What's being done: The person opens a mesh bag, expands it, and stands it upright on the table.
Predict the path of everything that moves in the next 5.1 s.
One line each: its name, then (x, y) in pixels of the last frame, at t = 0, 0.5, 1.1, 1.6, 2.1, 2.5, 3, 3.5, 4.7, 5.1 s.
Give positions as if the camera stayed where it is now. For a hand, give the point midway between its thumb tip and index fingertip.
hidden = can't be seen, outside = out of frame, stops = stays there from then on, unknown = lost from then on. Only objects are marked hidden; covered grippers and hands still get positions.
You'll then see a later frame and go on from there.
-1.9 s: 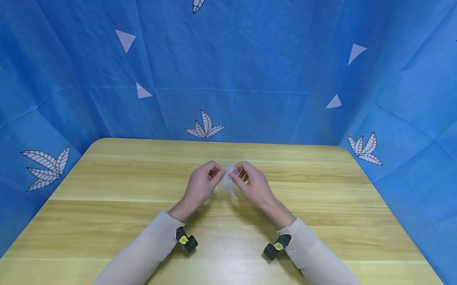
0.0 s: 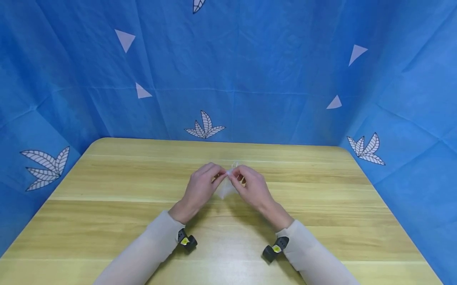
white mesh drawstring bag: (227, 184) (232, 184) (232, 184) (232, 189) (232, 177) (229, 168) (227, 168) (233, 164) (232, 160) (230, 162)
right hand: (233, 176) (241, 177) (239, 175) (235, 173) (239, 175) (238, 170) (233, 172) (240, 167) (237, 175) (235, 178)

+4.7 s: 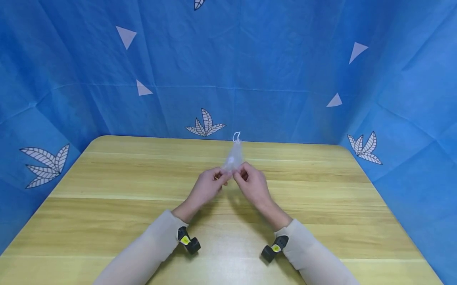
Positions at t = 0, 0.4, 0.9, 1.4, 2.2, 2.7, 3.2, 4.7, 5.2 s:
white mesh drawstring bag: (233, 159) (231, 161) (232, 160) (230, 167) (229, 179) (229, 178) (230, 181) (227, 180) (226, 173)
left hand: (231, 176) (224, 179) (224, 176) (225, 174) (224, 174) (226, 173) (226, 177) (225, 168) (224, 168)

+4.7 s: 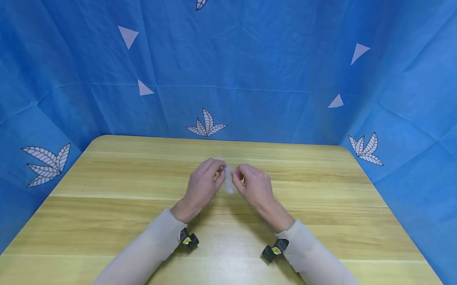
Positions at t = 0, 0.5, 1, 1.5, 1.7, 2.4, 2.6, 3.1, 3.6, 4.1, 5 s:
white mesh drawstring bag: (228, 180) (227, 173) (226, 160) (229, 160) (229, 161) (227, 168) (225, 169) (227, 168) (229, 170) (230, 166) (229, 170)
right hand: (237, 174) (235, 176) (241, 172) (242, 171) (248, 169) (240, 170) (240, 168) (236, 171) (238, 172) (241, 169) (241, 169)

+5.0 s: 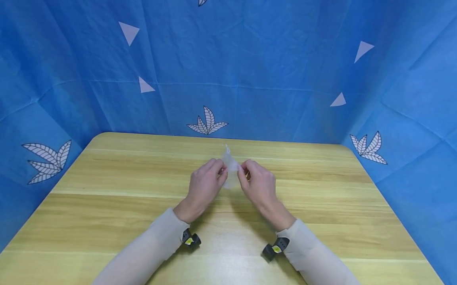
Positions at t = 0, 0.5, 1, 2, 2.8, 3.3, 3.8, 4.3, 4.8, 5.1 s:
white mesh drawstring bag: (230, 169) (234, 156) (236, 158) (234, 160) (233, 164) (235, 166) (231, 169) (232, 169) (235, 161) (236, 158)

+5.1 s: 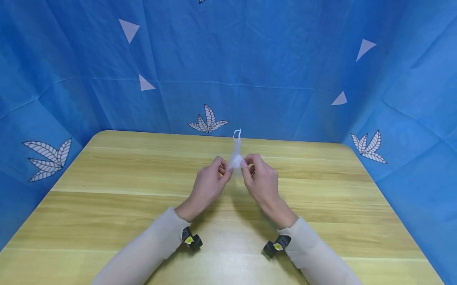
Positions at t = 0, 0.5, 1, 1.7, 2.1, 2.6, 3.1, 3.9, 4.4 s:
left hand: (231, 169) (228, 168) (228, 168) (235, 158) (232, 156) (233, 158) (230, 162) (229, 172) (230, 167)

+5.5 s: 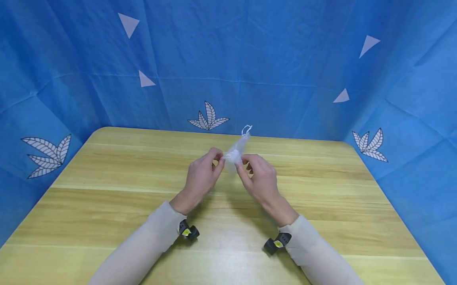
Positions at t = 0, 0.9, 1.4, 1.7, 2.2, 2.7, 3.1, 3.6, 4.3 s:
white mesh drawstring bag: (236, 151) (233, 145) (229, 150) (236, 152) (242, 152) (233, 166) stops
right hand: (241, 161) (255, 147) (252, 148) (250, 150) (254, 151) (247, 159) stops

